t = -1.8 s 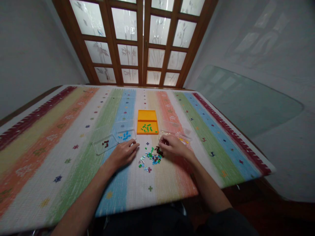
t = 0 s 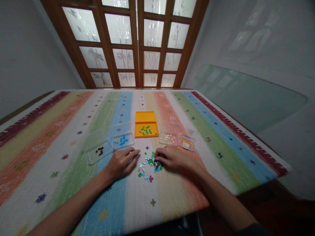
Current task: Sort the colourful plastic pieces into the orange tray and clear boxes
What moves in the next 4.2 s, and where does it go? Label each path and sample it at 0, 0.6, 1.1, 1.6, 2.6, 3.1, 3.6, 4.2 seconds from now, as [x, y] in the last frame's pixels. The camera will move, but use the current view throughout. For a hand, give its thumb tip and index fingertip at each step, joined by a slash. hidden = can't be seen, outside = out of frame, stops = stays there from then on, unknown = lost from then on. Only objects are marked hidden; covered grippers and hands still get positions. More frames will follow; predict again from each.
small cream plastic piece: [155, 158] [156, 155] [169, 138] hidden hidden hidden hidden hidden
small cream plastic piece: hidden hidden hidden hidden [150, 163] [150, 161] [172, 135] hidden
right hand: [157, 159]/[155, 161] [159, 155]/[157, 157] [172, 139]/[170, 140] [159, 163]/[152, 167] [155, 166]/[152, 169] [153, 163]/[153, 165] [172, 136]/[173, 138] [169, 143]/[166, 142]

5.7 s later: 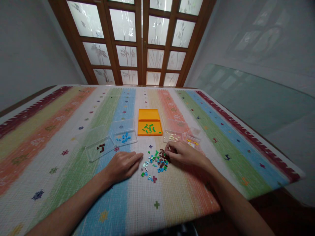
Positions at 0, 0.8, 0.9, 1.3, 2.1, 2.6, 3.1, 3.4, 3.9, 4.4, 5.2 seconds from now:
small green plastic piece: [165, 152] [165, 152] [164, 151] [160, 139] [155, 126] hidden hidden hidden hidden hidden hidden
small green plastic piece: hidden hidden hidden hidden hidden [157, 154] [155, 154] [154, 154] [155, 154] [154, 146] [155, 139]
left hand: [139, 161]/[143, 157] [139, 160]/[142, 159] [139, 161]/[142, 160] [140, 161]/[142, 161] stops
right hand: [167, 153]/[167, 155] [166, 154]/[167, 156] [165, 151]/[166, 153] [160, 139]/[163, 141] [155, 127]/[153, 128] [160, 152]/[157, 152] [157, 154]/[155, 158] [157, 153]/[155, 158] [159, 152]/[157, 157] [155, 146]/[155, 147] [158, 141]/[156, 141]

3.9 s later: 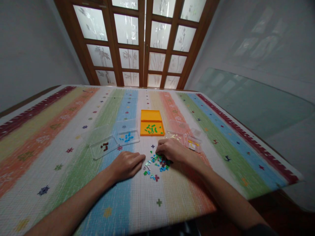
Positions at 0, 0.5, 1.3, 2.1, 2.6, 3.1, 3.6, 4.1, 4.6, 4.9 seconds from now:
small green plastic piece: [157, 153] [156, 146] [157, 139] hidden hidden hidden hidden hidden hidden hidden
right hand: [160, 152]/[159, 157] [157, 147]/[157, 148] [160, 141]/[158, 142] [163, 132]/[157, 130] [160, 147]/[157, 149] [153, 151]/[151, 153] [153, 153]/[148, 154] [156, 151]/[150, 155] [155, 150]/[152, 152] [156, 149]/[153, 150]

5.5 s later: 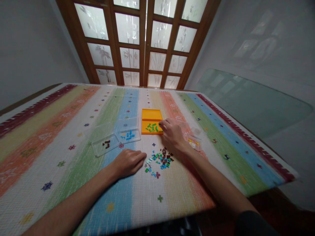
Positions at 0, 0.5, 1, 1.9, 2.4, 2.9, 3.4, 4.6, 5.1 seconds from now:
right hand: [161, 126]/[158, 126] [161, 126]/[156, 122] [162, 146]/[158, 148] [159, 150]/[156, 154] [159, 151]/[155, 154] [159, 151]/[158, 156] [160, 151]/[158, 154] [158, 154]/[157, 156] [159, 150]/[158, 155]

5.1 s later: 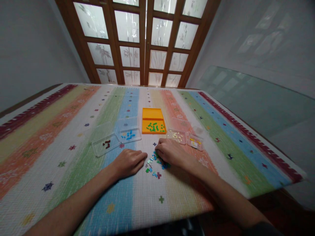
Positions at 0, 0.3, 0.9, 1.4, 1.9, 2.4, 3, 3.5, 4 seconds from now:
small green plastic piece: [156, 151] [157, 146] [158, 144] [158, 143] [155, 125] [153, 124] hidden hidden hidden
right hand: [160, 150]/[159, 155] [162, 147]/[160, 151] [164, 150]/[159, 149] [166, 147]/[161, 147] [157, 127]/[155, 127] [157, 125]/[153, 126] [161, 131]/[153, 127] [159, 133]/[152, 126] [158, 129]/[153, 127]

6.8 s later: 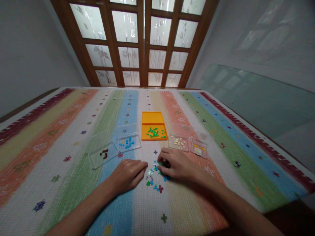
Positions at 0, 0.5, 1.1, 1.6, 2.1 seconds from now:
small green plastic piece: [159, 163] [157, 164] [158, 143] [156, 128] hidden
right hand: [160, 167]/[159, 165] [161, 167]/[158, 169] [160, 144]/[159, 146] [157, 129]/[154, 130] [156, 135]/[152, 137]

